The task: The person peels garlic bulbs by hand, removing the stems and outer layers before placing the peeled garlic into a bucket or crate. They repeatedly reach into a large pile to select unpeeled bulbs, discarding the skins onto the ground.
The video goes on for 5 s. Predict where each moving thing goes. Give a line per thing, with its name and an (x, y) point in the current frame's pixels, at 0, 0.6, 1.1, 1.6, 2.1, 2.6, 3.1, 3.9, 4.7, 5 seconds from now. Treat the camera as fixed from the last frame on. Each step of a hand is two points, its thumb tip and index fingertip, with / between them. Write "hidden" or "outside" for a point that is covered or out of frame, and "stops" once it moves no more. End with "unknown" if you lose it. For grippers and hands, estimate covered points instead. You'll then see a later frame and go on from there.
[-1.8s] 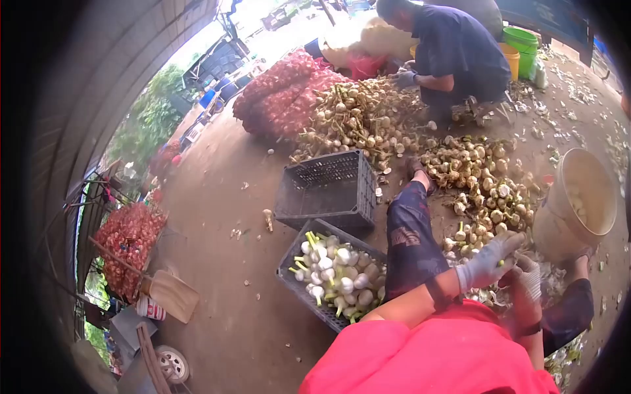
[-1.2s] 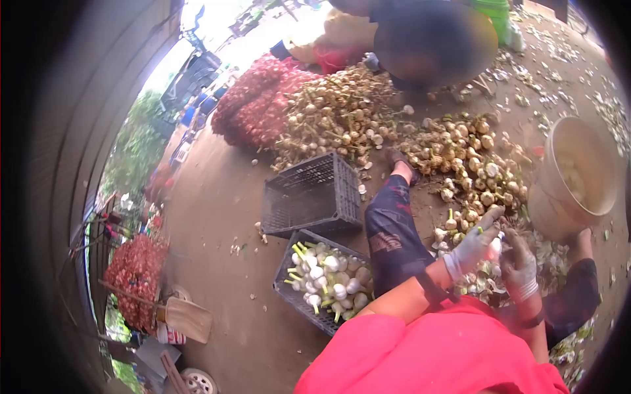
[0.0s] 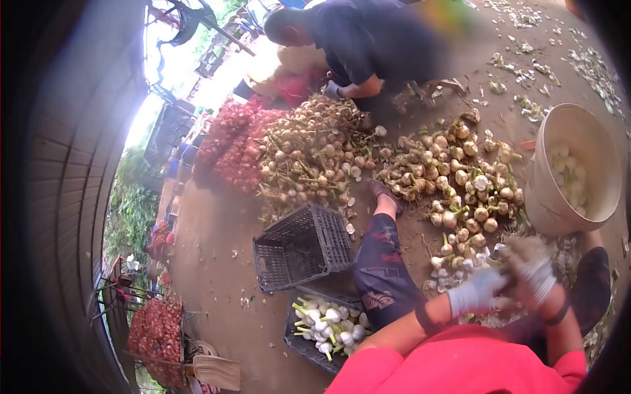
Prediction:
garlic bulb: hidden (515, 229) (490, 221) (493, 273) (487, 320) (474, 303) (487, 319) (467, 297) hidden hidden
left hand: (505, 304)/(513, 283) (505, 314)/(506, 301) (487, 275)/(476, 276) (494, 277)/(489, 259) (482, 320)/(491, 295) (475, 296)/(477, 284) (481, 305)/(482, 305) (444, 279)/(462, 276) (364, 308)/(361, 299) (465, 283)/(464, 260)
right hand: (507, 282)/(507, 252) (508, 296)/(491, 275) (488, 227)/(490, 218) (510, 268)/(501, 256) (496, 309)/(487, 308) (490, 307)/(483, 306) (497, 303)/(500, 299) (480, 310)/(474, 311) (465, 256)/(463, 246) (485, 270)/(478, 253)

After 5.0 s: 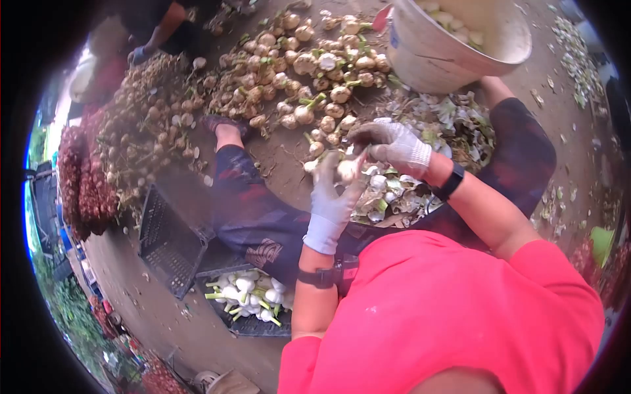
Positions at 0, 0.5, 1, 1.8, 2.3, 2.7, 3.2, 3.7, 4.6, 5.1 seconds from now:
garlic bulb: (347, 170) (393, 212) (383, 196) (367, 165) outside hidden hidden hidden hidden hidden
garlic bulb: hidden (357, 125) (357, 125) (357, 125) (354, 140) (351, 154) (364, 187) (362, 191) (361, 153) outside
garlic bulb: (339, 95) (339, 95) (339, 95) (339, 95) (339, 95) (339, 95) (339, 95) (339, 95) (339, 95) (340, 116)
left hand: (352, 181)/(336, 154) (394, 217)/(400, 190) (366, 207)/(365, 197) (322, 152)/(349, 150) (343, 46)/(332, 50) (359, 148)/(359, 139) (393, 203)/(376, 170) (378, 187)/(374, 181) (332, 131)/(356, 126) outside
right hand: (371, 156)/(351, 138) (403, 190)/(403, 208) (394, 190)/(385, 192) (475, 170)/(461, 174) (357, 129)/(348, 118) (382, 155)/(377, 120) (400, 182)/(384, 182) (404, 203)/(396, 212) (396, 160)/(380, 151) (358, 118)/(350, 110)

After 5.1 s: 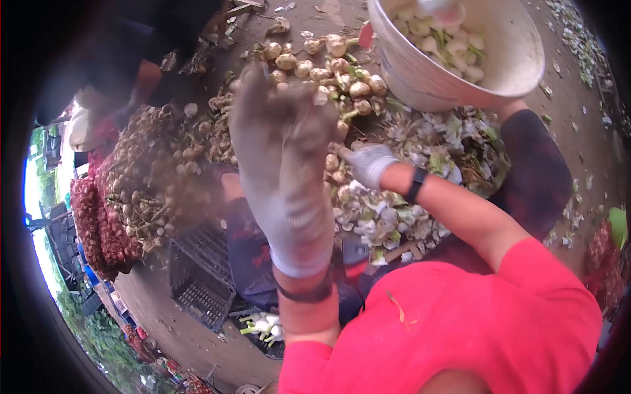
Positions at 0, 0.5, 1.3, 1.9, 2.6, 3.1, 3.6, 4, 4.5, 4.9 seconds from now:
garlic bulb: (341, 159) (345, 195) (368, 258) (368, 240) (305, 242) (321, 235) (348, 221) (281, 298) hidden hidden
garlic bulb with thick green stem: (308, 159) (308, 159) (308, 159) (308, 159) (308, 159) (308, 159) (308, 159) (308, 159) (327, 180) (347, 202)
left hand: (301, 129)/(272, 77) (349, 201)/(346, 185) (389, 291)/(369, 255) (362, 259)/(355, 244) (283, 267)/(299, 253) (305, 244)/(318, 241) (335, 235)/(348, 228) (260, 309)/(268, 299) (319, 161)/(304, 145) (362, 210)/(337, 196)
right hand: (359, 166)/(349, 156) (364, 214)/(352, 186) (399, 273)/(386, 262) (395, 286)/(384, 282) (478, 312)/(464, 314) (422, 270)/(418, 268) (385, 257)/(375, 253) (393, 204)/(391, 197) (373, 191)/(365, 180) (349, 189)/(358, 200)

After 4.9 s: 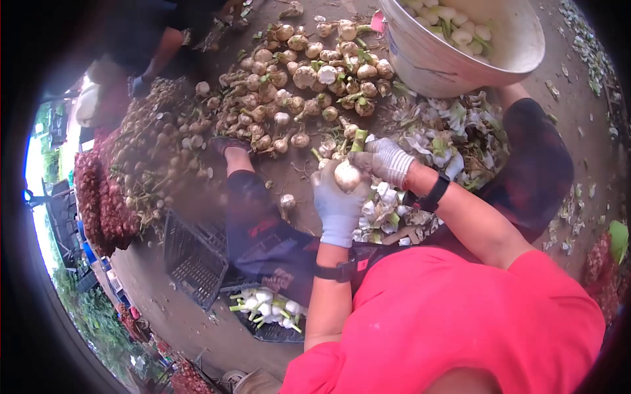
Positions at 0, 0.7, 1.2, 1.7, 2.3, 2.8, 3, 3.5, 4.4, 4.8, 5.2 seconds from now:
garlic bulb with thick green stem: (347, 174) (371, 237) (397, 271) (233, 292) (254, 330) hidden hidden hidden hidden hidden hidden
garlic bulb: hidden hidden hidden hidden hidden (339, 177) (355, 202) (388, 254) (397, 246) (378, 224) (378, 215)
left hand: (361, 180)/(337, 164) (349, 239)/(342, 221) (359, 272)/(367, 263) (216, 323)/(218, 300) (248, 340)/(252, 330) (332, 195)/(311, 181) (360, 208)/(343, 181) (390, 250)/(391, 251) (383, 221)/(384, 217) (362, 220)/(362, 214) (391, 221)/(381, 219)
right hand: (349, 157)/(357, 169) (407, 254)/(400, 253) (405, 182)/(410, 171) (485, 180)/(479, 153) (370, 255)/(359, 248) (353, 175)/(344, 170) (379, 188)/(354, 156) (401, 229)/(402, 242) (421, 261)/(428, 269) (414, 213)/(418, 194) (384, 225)/(383, 215)

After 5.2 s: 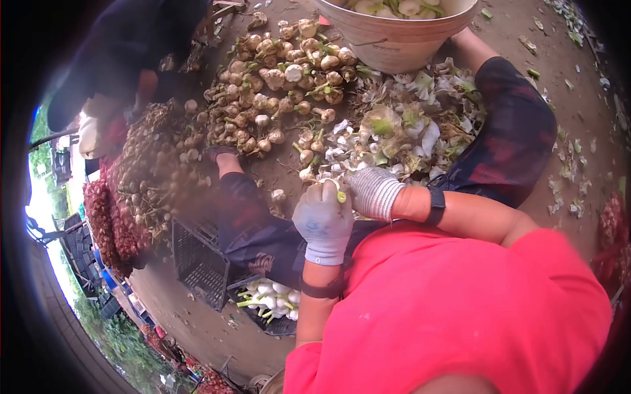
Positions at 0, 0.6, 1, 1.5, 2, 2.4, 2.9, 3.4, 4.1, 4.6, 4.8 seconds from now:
garlic bulb: (337, 187) (275, 187) outside hidden hidden hidden hidden hidden hidden hidden hidden
garlic bulb: hidden hidden hidden (313, 141) (339, 200) (335, 222) (332, 203) (338, 179) (299, 180) (327, 135) (319, 22)
left hand: (346, 189)/(334, 189) (242, 189)/(262, 177) (207, 47)/(231, 15) (306, 146)/(313, 142) (353, 208)/(330, 186) (348, 229)/(329, 207) (314, 207)/(346, 191) (326, 195)/(325, 184) (274, 183)/(290, 174) (301, 136)/(317, 134) (276, 61)/(293, 48)
right hand: (347, 197)/(348, 189) (453, 211)/(438, 213) (347, 136)/(333, 125) (323, 148)/(310, 137) (347, 181)/(350, 195) (353, 213)/(349, 219) (354, 223)/(353, 228) (361, 212)/(362, 203) (431, 164)/(406, 150) (342, 130)/(334, 118) (373, 134)/(363, 135)

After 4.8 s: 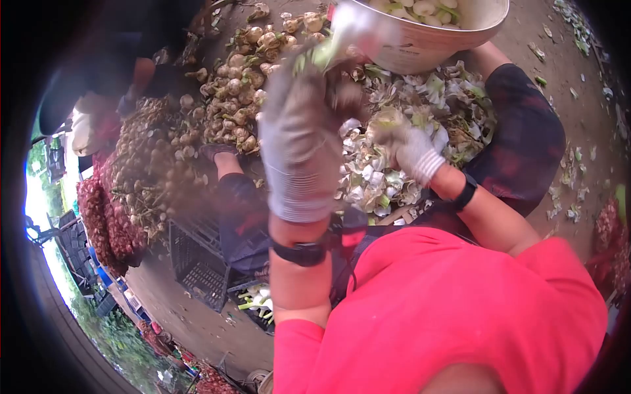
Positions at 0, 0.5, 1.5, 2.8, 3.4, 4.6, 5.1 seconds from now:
garlic bulb: hidden hidden (364, 256) (434, 97) hidden hidden hidden
garlic bulb: hidden hidden hidden hidden hidden (347, 214) (363, 251)
left hand: (307, 70)/(322, 52) (332, 147)/(321, 141) (375, 267)/(360, 235) (340, 177)/(319, 146) (371, 164)/(350, 137) (362, 215)/(333, 197) (377, 252)/(354, 237)
right hand: (390, 143)/(379, 144) (372, 149)/(363, 138) (382, 238)/(371, 237) (401, 185)/(401, 147) (369, 129)/(360, 106) (416, 195)/(407, 134) (374, 246)/(369, 246)

